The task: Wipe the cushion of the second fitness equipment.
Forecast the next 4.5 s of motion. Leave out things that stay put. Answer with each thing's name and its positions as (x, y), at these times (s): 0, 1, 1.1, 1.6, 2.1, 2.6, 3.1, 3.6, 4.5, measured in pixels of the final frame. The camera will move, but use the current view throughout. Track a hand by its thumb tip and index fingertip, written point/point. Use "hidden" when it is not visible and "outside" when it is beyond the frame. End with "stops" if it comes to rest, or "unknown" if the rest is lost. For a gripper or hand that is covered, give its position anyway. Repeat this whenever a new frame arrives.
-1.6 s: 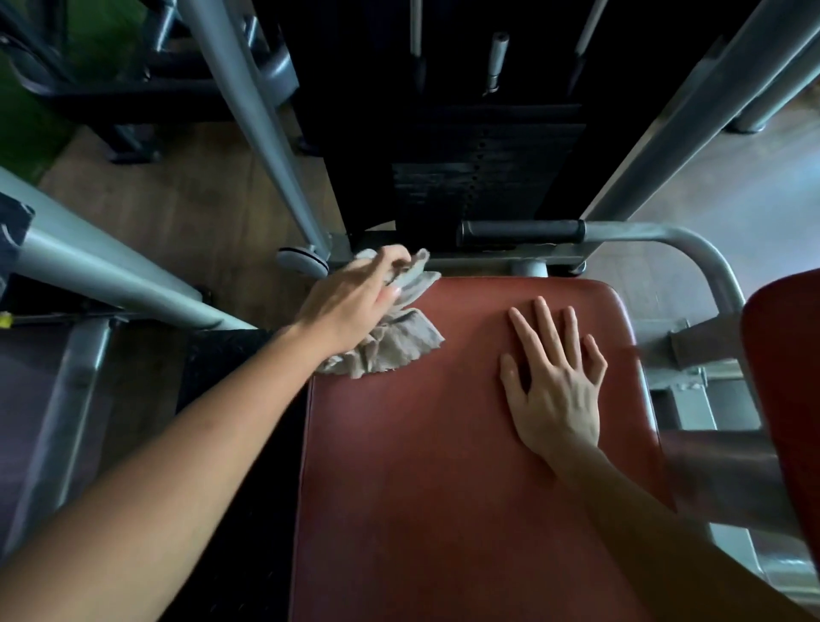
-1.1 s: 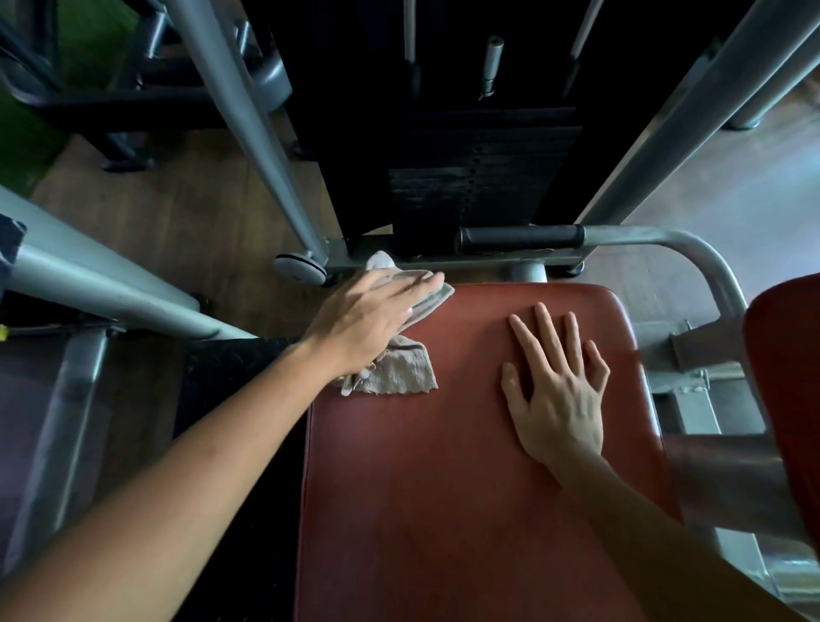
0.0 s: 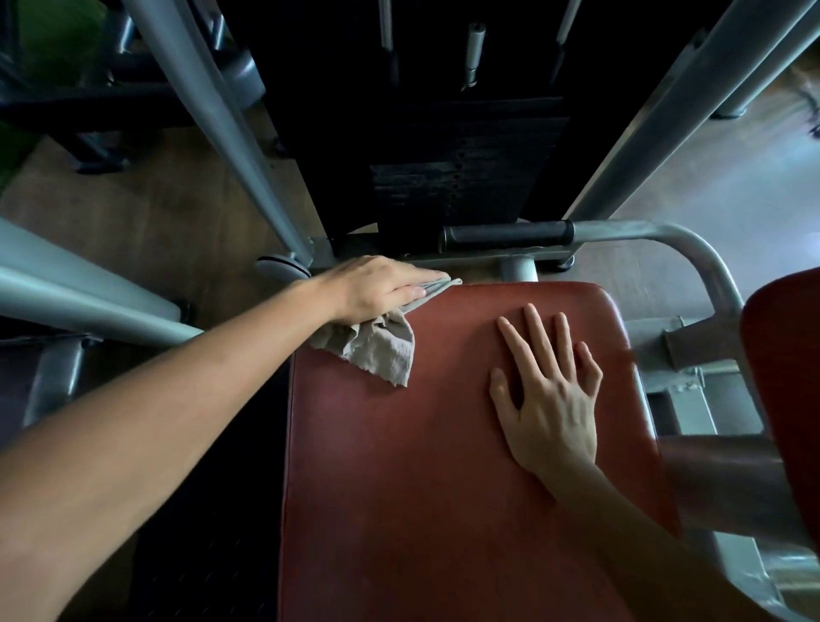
grey cleaning cloth: (382, 323) (363, 337) (368, 343) (362, 417) (327, 618) outside outside outside outside
left hand: (420, 289)/(444, 273) (391, 292)/(405, 276) (408, 312)/(415, 277) (408, 440)/(407, 376) outside/(356, 556) outside outside outside outside
right hand: (501, 372)/(510, 323) (503, 372)/(509, 324) (501, 372)/(509, 325) (535, 443)/(525, 398) outside outside outside outside outside

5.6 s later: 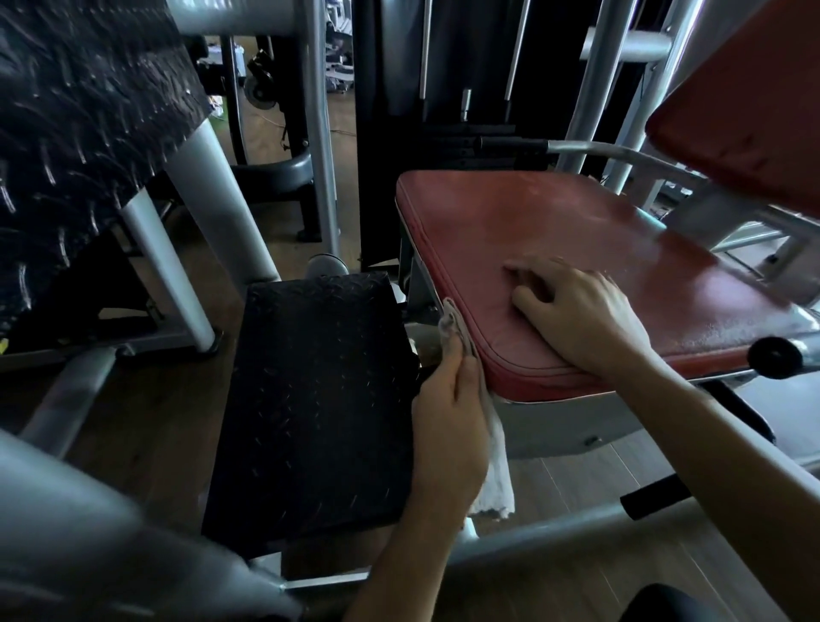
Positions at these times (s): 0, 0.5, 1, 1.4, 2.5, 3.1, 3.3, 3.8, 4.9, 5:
grey cleaning cloth: (482, 410) (479, 407) (465, 387) (427, 295) (434, 310) (420, 280) (411, 246) (411, 223) (412, 231) (412, 230)
left hand: (468, 357)/(460, 324) (464, 345)/(455, 316) (455, 335)/(467, 307) (424, 257)/(422, 237) (439, 267)/(443, 249) (418, 242)/(413, 229) (410, 207)/(412, 204) (411, 212)/(412, 196) (416, 228)/(413, 213) (413, 218)/(406, 214)
right hand: (519, 285)/(506, 257) (517, 285)/(505, 259) (475, 234)/(474, 230) (468, 235)/(466, 213) (470, 234)/(466, 210) (452, 200)/(442, 183) (444, 205)/(441, 184) (448, 207)/(445, 184) (448, 207)/(442, 191) (452, 184)/(444, 186)

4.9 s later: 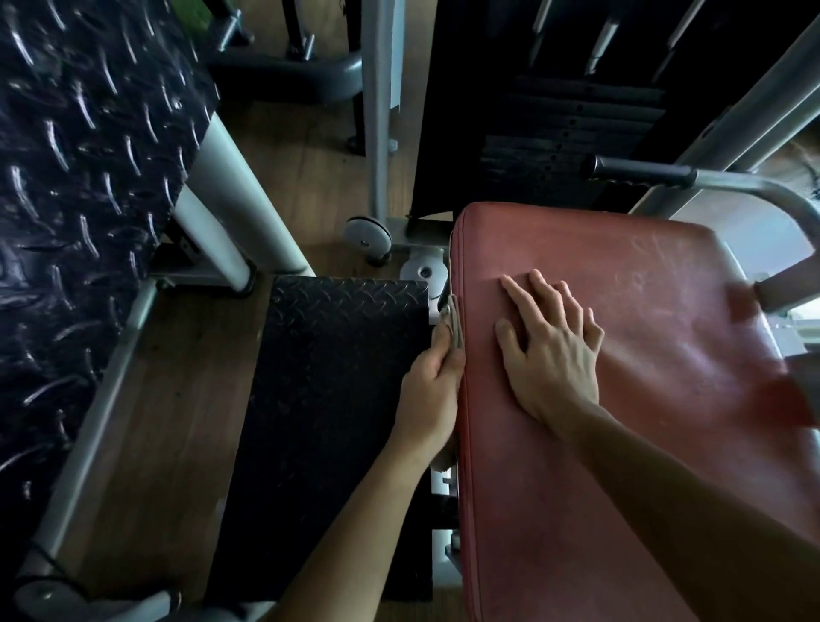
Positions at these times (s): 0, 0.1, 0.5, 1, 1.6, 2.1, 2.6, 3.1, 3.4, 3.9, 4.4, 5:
grey cleaning cloth: (452, 346) (454, 337) (454, 247) (457, 263) (455, 237) (456, 235) (465, 265) (535, 338) (597, 343) (601, 351) (679, 399) outside
left hand: (457, 347)/(461, 314) (458, 329)/(453, 302) (457, 248)/(452, 238) (469, 273)/(466, 236) (454, 235)/(460, 232) (459, 235)/(466, 225) (469, 279)/(485, 252) (586, 353)/(601, 322) (650, 376)/(658, 344) (492, 375)/(483, 332) (525, 382)/(497, 332) unknown
right hand: (507, 320)/(508, 281) (523, 281)/(514, 267) (529, 270)/(538, 226) (529, 270)/(537, 229) (529, 269)/(536, 228) (529, 270)/(535, 230) (535, 272)/(535, 234) (713, 394)/(707, 346) (737, 397)/(733, 351) (586, 381)/(593, 336) (681, 425)/(663, 373) unknown

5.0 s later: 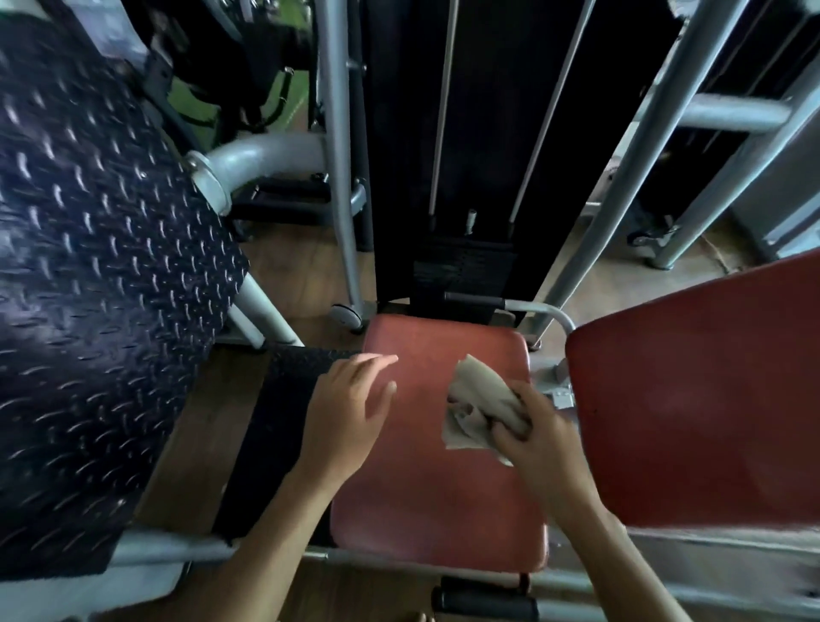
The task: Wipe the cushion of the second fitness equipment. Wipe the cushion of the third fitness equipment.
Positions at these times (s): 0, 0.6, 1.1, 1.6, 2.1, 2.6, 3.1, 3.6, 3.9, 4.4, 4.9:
grey cleaning cloth: (483, 408) (276, 593) hidden hidden hidden hidden hidden hidden hidden outside outside
left hand: (391, 382)/(392, 359) outside/(66, 576) unknown
right hand: (496, 432)/(499, 410) (331, 593)/(284, 527) unknown

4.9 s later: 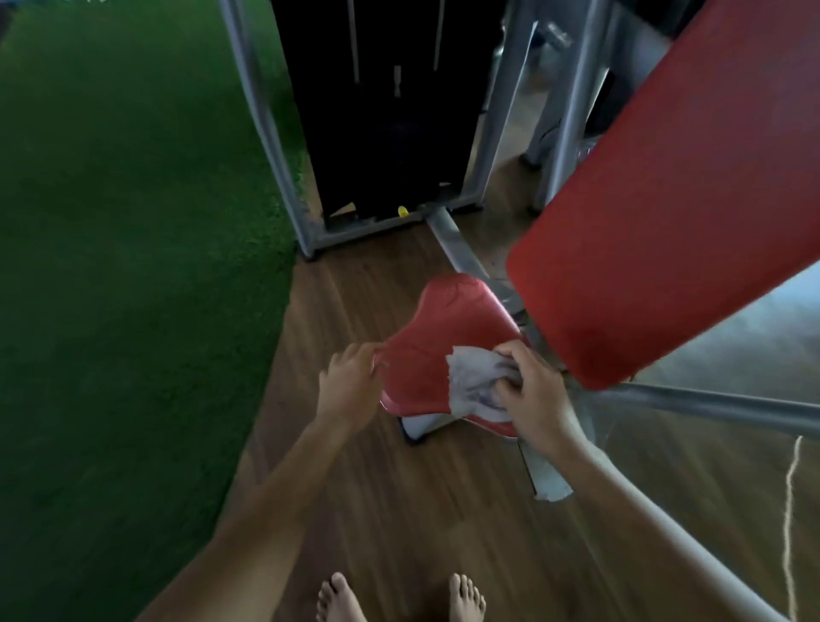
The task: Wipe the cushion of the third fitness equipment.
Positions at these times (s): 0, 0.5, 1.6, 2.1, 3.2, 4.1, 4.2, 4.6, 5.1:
grey cleaning cloth: (479, 382) (439, 367) (443, 398) (459, 376) (443, 353) (503, 375) (499, 370) (463, 369) (476, 377)
left hand: (383, 360)/(388, 348) (383, 352)/(385, 332) (394, 346)/(398, 333) (390, 346)/(385, 330) (382, 342)/(389, 329) (390, 352)/(403, 334) (390, 351)/(403, 334) (383, 347)/(391, 331) (383, 347)/(395, 331)
right hand: (506, 386)/(492, 361) (437, 358)/(456, 330) (440, 407)/(433, 382) (437, 360)/(435, 342) (419, 330)/(415, 322) (498, 353)/(490, 341) (498, 346)/(493, 335) (421, 357)/(418, 341) (444, 364)/(444, 353)

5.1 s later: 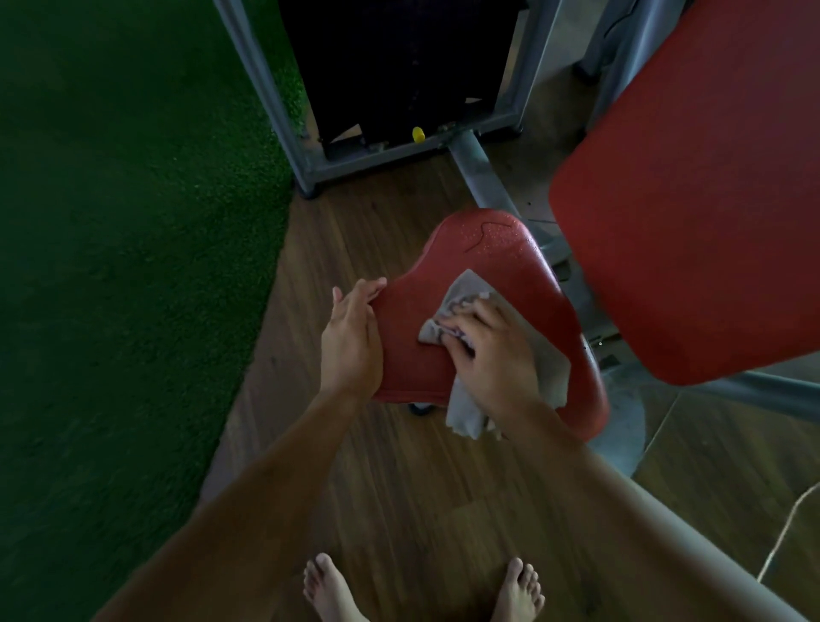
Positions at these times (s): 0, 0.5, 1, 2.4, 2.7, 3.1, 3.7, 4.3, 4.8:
grey cleaning cloth: (491, 353) (536, 356) (553, 373) (551, 376) (556, 379) (545, 360) (549, 337) (537, 319) (540, 327)
left hand: (360, 305)/(379, 283) (374, 313)/(392, 289) (434, 316)/(414, 281) (425, 306)/(402, 271) (424, 306)/(404, 270) (418, 297)/(407, 273) stops
right hand: (446, 332)/(448, 316) (520, 331)/(519, 314) (549, 345)/(571, 317) (560, 330)/(576, 312) (561, 340)/(581, 315) (545, 310)/(569, 289) (542, 289)/(551, 275) (534, 270)/(544, 264) (537, 280)/(554, 265)

